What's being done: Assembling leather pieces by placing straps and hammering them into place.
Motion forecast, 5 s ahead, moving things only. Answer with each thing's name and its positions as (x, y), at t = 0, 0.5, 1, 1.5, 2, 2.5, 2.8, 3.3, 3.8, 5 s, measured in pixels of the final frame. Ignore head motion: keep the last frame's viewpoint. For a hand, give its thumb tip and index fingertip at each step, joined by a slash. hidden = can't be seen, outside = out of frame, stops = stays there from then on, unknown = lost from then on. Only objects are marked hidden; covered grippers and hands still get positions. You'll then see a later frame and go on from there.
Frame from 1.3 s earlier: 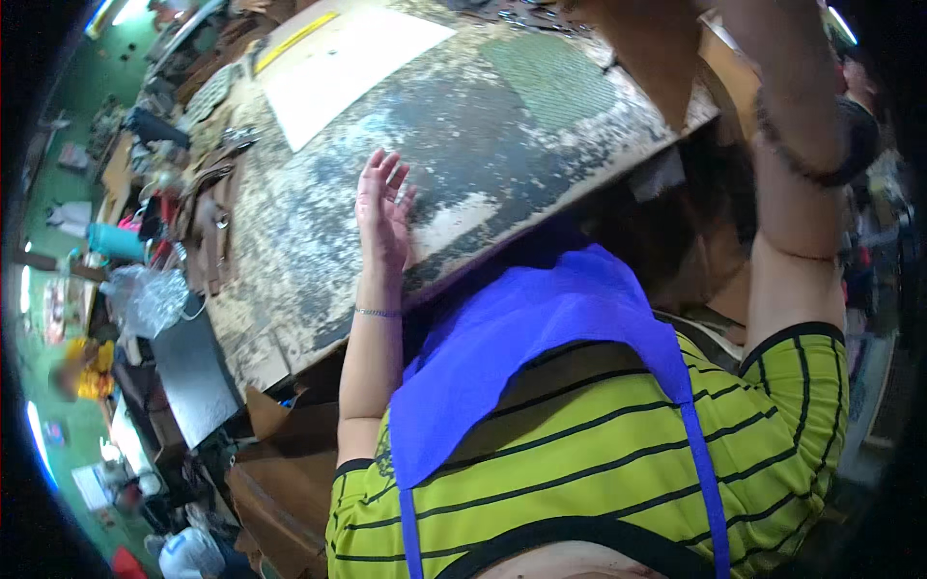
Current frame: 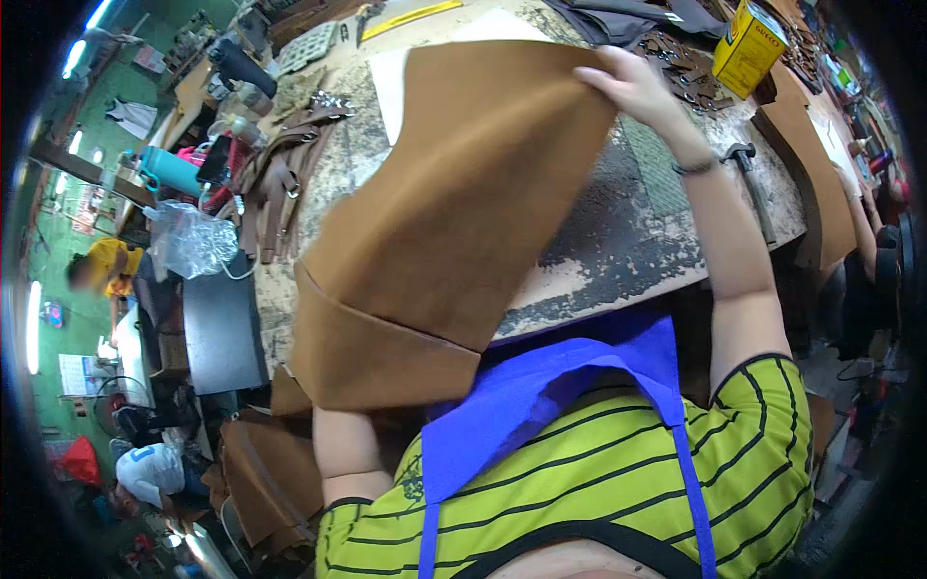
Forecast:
large brown leather panel: (427, 246) (520, 235) (517, 238) (520, 232) (511, 218) stops
left hand: (262, 274)/(264, 260) (284, 312)/(284, 306) (268, 285)/(279, 289) (296, 256)/(292, 247) (290, 275)/(282, 276) (283, 306)/(279, 311) (289, 289)/(271, 289) (305, 175)/(293, 152) (313, 122)/(314, 108) (514, 264)/(519, 247)
right hand: (580, 70)/(585, 62) (720, 215)/(722, 214) (676, 151)/(694, 138) (669, 146)/(678, 144) (698, 158)/(714, 153) (714, 171)/(723, 170) (727, 171)/(723, 156) (704, 237)/(706, 225) (706, 241)/(708, 231) (541, 286)/(543, 235)

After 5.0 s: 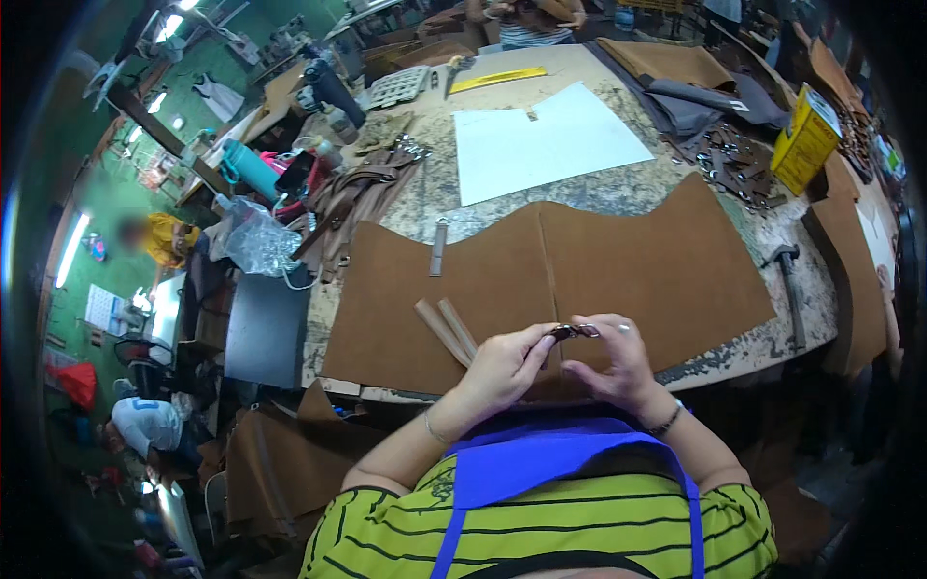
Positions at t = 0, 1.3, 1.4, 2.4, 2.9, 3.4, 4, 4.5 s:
brown leather strap with metal ring: (485, 362) (615, 367) (612, 360) (562, 313) (560, 307) (560, 308) (559, 310) (548, 302)
second brown leather strap with metal ring: (463, 359) (299, 250) (308, 253) hidden hidden hidden hidden hidden
left hand: (548, 341)/(556, 326) (348, 188)/(342, 183) (361, 193)/(355, 185) (559, 357)/(556, 321) (561, 359)/(561, 330) (557, 355)/(556, 326) (552, 249)/(547, 219) (455, 187)/(463, 163)
right hand: (569, 364)/(579, 319) (697, 333)/(694, 315) (690, 330)/(688, 313) (552, 197)/(552, 197) (543, 196)/(548, 197) (541, 196)/(545, 197) (544, 199)/(547, 198) (582, 151)/(575, 145)

